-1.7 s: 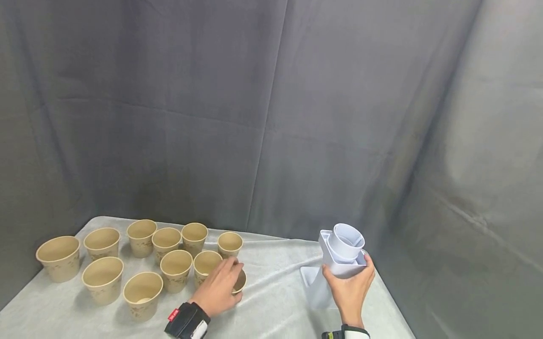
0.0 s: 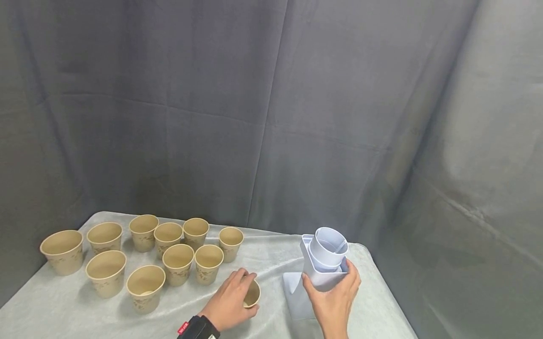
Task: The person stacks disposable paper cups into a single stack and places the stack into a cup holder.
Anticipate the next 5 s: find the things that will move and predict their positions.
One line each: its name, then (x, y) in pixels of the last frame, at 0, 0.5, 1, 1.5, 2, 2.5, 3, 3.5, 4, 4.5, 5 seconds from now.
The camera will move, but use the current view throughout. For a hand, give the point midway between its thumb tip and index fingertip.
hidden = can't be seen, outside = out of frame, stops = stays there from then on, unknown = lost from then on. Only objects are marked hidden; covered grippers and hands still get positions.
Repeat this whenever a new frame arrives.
brown paper cup: (146, 287) (146, 287) (146, 287) (146, 287) (150, 285) (150, 285) (146, 284) (164, 265) (195, 258) (230, 266) (237, 273)
left hand: (259, 283) (251, 271) (213, 266) (177, 263) (169, 269) (169, 269) (163, 263) (181, 248) (211, 241) (245, 251) (251, 258)
right hand: (324, 263) (319, 252) (263, 257) (242, 276) (239, 285) (238, 285) (237, 286) (236, 287) (236, 291) stops

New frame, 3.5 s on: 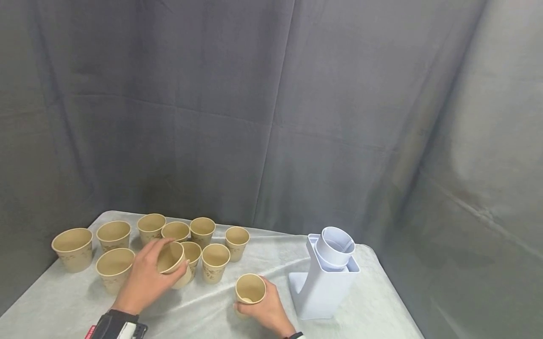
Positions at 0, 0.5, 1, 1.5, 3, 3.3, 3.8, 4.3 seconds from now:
brown paper cup: (172, 262) (203, 255) (238, 264) (244, 270) (250, 280) (251, 281) (253, 286) (255, 290)
left hand: (188, 247) (218, 240) (251, 250) (257, 257) (263, 269) (264, 271) (264, 275) (264, 280)

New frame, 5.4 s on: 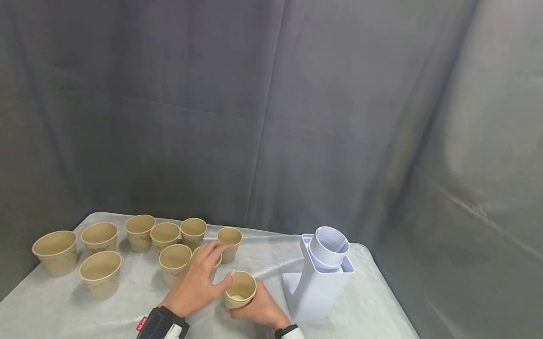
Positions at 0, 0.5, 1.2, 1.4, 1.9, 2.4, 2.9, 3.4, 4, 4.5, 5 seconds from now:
brown paper cup: (240, 299) (237, 298) (230, 295) (227, 295) (221, 295) (218, 297) (217, 296) (213, 301) (214, 302) (215, 302) hidden
brown paper cup: (240, 289) (237, 286) (231, 282) (228, 283) (222, 282) (218, 284) (218, 282) (214, 288) (213, 295) (216, 297) hidden
brown paper cup: (101, 274) (101, 274) (101, 274) (101, 274) (110, 266) (125, 258) (147, 240) (176, 246) (197, 261) (207, 270) (213, 276)
left hand: (238, 254) (204, 238) (141, 248) (136, 249) (129, 251) (138, 237) (153, 223) (188, 229) (217, 244) (229, 260) (233, 268)
right hand: (232, 292) (229, 290) (224, 285) (221, 286) (216, 286) (213, 289) (212, 285) (210, 290) stops

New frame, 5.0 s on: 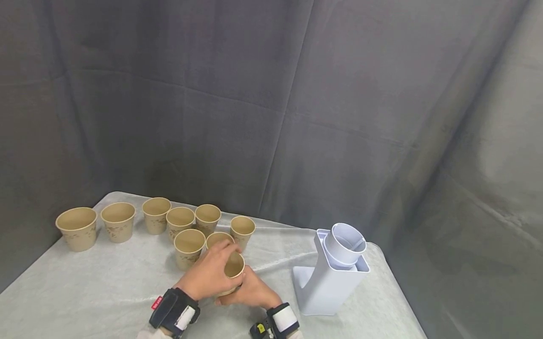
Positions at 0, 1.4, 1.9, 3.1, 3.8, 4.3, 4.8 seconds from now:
brown paper cup: (233, 267) (235, 271) (228, 276) (225, 277) stops
brown paper cup: (189, 248) (189, 248) (189, 248) (189, 248) (182, 255) (179, 250) (187, 245)
left hand: (246, 258) (245, 263) (236, 244) (205, 237) (196, 238) (192, 228) (202, 222)

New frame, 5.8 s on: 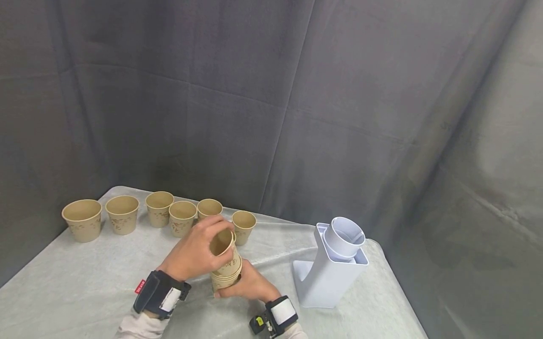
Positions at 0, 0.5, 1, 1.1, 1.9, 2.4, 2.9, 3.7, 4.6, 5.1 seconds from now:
brown paper cup: (224, 250) (226, 254) (229, 256) (229, 256) (232, 260) (233, 261) (229, 262) stops
brown paper cup: (223, 235) (223, 235) (223, 235) (223, 235) (223, 235) (223, 235) (223, 235) (223, 235) (222, 233) (212, 227)
left hand: (237, 237) (240, 240) (242, 248) (242, 249) (243, 255) (244, 256) (244, 249) (235, 228) (229, 230) (219, 216)

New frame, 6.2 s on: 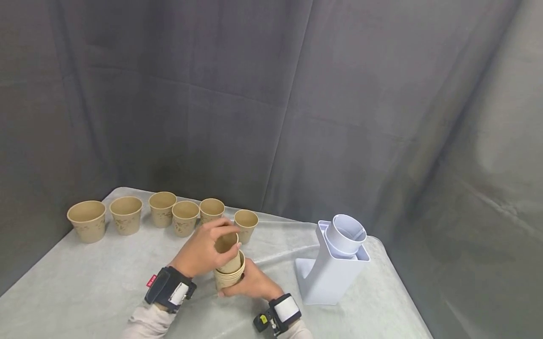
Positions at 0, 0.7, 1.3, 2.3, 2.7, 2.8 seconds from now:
left hand: (245, 236) (249, 247) (249, 249) (248, 253) (248, 245) (247, 240)

